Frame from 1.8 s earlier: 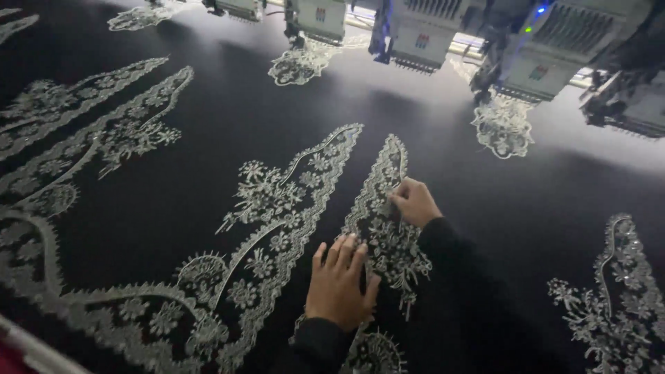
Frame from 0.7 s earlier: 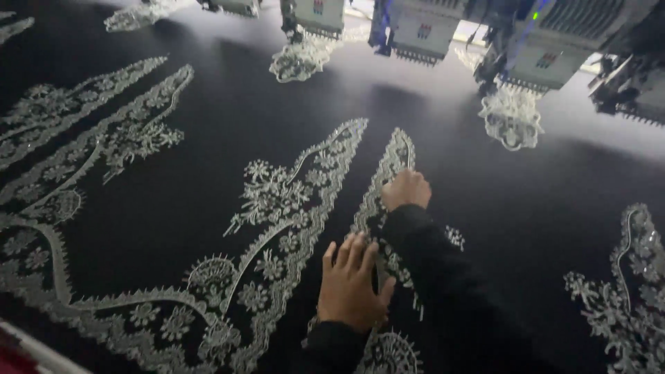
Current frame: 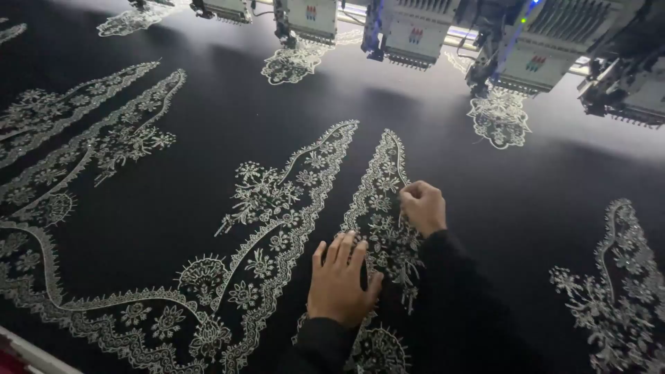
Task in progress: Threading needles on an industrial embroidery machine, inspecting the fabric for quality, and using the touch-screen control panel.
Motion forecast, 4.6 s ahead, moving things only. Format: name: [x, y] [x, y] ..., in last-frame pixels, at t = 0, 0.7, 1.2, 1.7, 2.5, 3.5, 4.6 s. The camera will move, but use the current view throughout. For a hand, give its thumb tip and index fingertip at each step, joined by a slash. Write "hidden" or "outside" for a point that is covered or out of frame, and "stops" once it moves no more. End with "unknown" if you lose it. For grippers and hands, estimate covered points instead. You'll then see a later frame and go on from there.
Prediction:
short loose white thread: hidden [453, 272] [491, 303] [506, 306] hidden hidden hidden
left hand: [381, 273]/[366, 244] [387, 280]/[375, 252] [390, 285]/[377, 255] [392, 286]/[381, 258] [487, 349]/[495, 338] [391, 196]/[387, 193] [417, 202]/[412, 205]
right hand: [406, 196]/[401, 198] [462, 275]/[455, 272] [518, 330]/[502, 312] [557, 369]/[563, 336] [535, 349]/[553, 317] [479, 270]/[486, 239] [462, 246]/[474, 220]

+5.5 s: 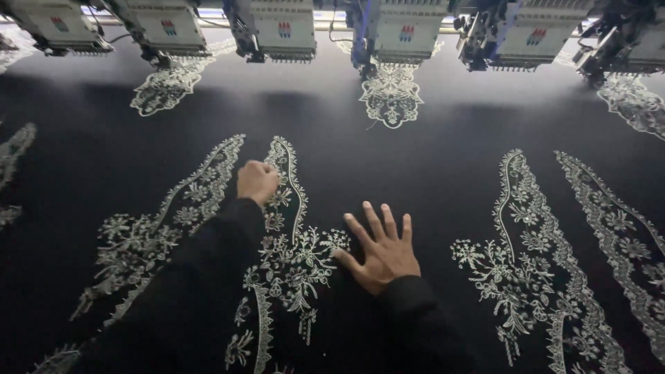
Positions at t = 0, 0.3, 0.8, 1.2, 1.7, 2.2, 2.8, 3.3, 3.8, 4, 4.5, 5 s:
left hand: [269, 174]/[276, 180] [284, 155]/[282, 156] [281, 148]/[281, 156] [270, 167]/[269, 167] [283, 157]/[284, 159] [268, 166]/[267, 164] [287, 156]/[288, 159] [277, 163]/[280, 165] [272, 166]/[281, 161] [279, 166]/[287, 166] [277, 168]/[281, 168] [264, 176]/[259, 177]
right hand: [338, 252]/[349, 215] [330, 239]/[342, 205] [328, 236]/[343, 203] [327, 236]/[343, 202] [325, 235]/[342, 201] [329, 236]/[345, 202] [328, 234]/[345, 199] [329, 233]/[345, 199] [327, 230]/[344, 198] [327, 228]/[343, 196] [323, 225]/[341, 195] [321, 226]/[337, 195]

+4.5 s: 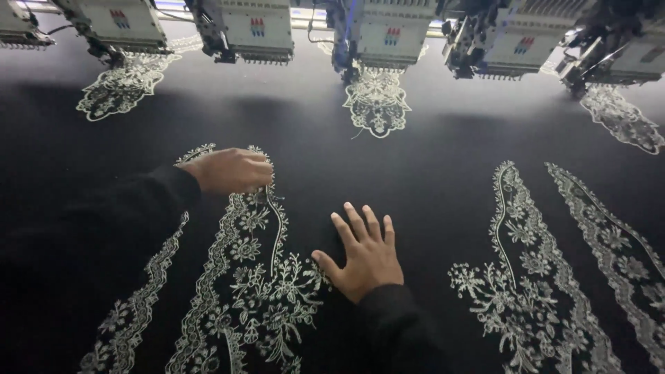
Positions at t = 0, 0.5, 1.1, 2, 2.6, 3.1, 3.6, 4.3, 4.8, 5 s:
left hand: [258, 183]/[262, 183] [242, 193]/[237, 194] [323, 272]/[326, 236] outside outside outside outside outside stops
right hand: [315, 254]/[334, 216] [312, 255]/[329, 216] [328, 276]/[329, 234] outside outside outside outside outside outside outside

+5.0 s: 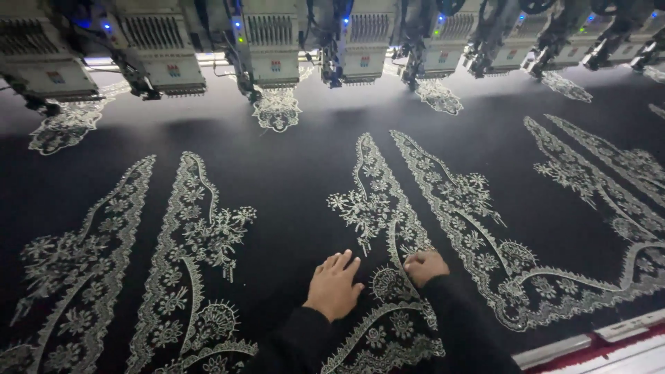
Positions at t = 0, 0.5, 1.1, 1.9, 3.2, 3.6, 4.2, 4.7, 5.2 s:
left hand: [361, 284]/[357, 258] [341, 296]/[349, 259] outside unknown
right hand: [412, 266]/[408, 271] [353, 293]/[353, 264] outside unknown

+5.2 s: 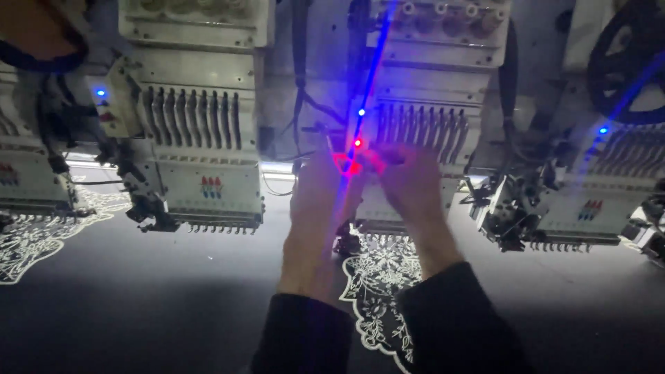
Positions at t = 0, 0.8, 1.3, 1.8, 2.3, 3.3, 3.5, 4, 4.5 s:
thin embroidery thread strand: hidden hidden [354, 201] [356, 194] [372, 177] [376, 178] [373, 176] [369, 183] [364, 219]
left hand: [380, 172]/[369, 174] [375, 187]/[362, 184] [378, 191]/[352, 174] [354, 202]/[352, 204] [364, 165]/[368, 182] [372, 161]/[378, 185] [367, 158]/[375, 186] [367, 183]/[358, 206] [360, 222]/[356, 233]
right hand: [363, 154]/[370, 150] [373, 159]/[372, 152] [368, 210]/[363, 210] [365, 202]/[353, 200] [383, 158]/[385, 151] [384, 157]/[385, 157] [380, 160]/[382, 158] [380, 177]/[368, 171] [367, 221]/[366, 217]

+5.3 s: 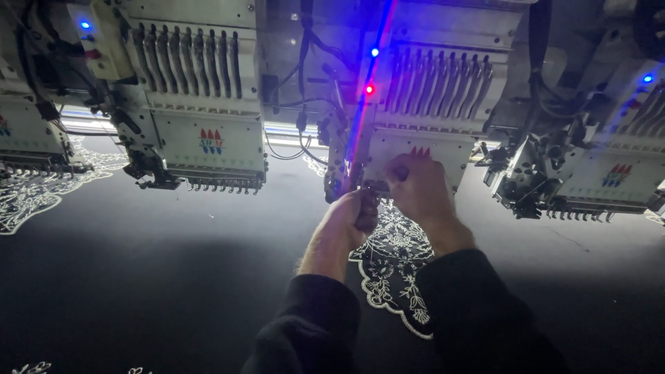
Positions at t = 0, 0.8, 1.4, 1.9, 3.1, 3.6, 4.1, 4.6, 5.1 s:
thin embroidery thread strand: [382, 187] [366, 214] [371, 207] [371, 205] [371, 203] [370, 202] [375, 199] [383, 200] [378, 207]
left hand: [374, 191]/[371, 196] [361, 211]/[359, 219] [364, 201]/[370, 206] [365, 200]/[371, 205] [366, 201]/[371, 204] [367, 199]/[370, 203] [366, 202]/[374, 199] [363, 196]/[362, 201] [351, 208]/[343, 209]
right hand: [389, 174]/[388, 171] [366, 222]/[364, 217] [378, 210]/[375, 217] [378, 210]/[375, 216] [378, 210]/[374, 215] [379, 206]/[377, 214] [367, 206]/[378, 211] [383, 212]/[375, 199] [384, 218]/[378, 207]

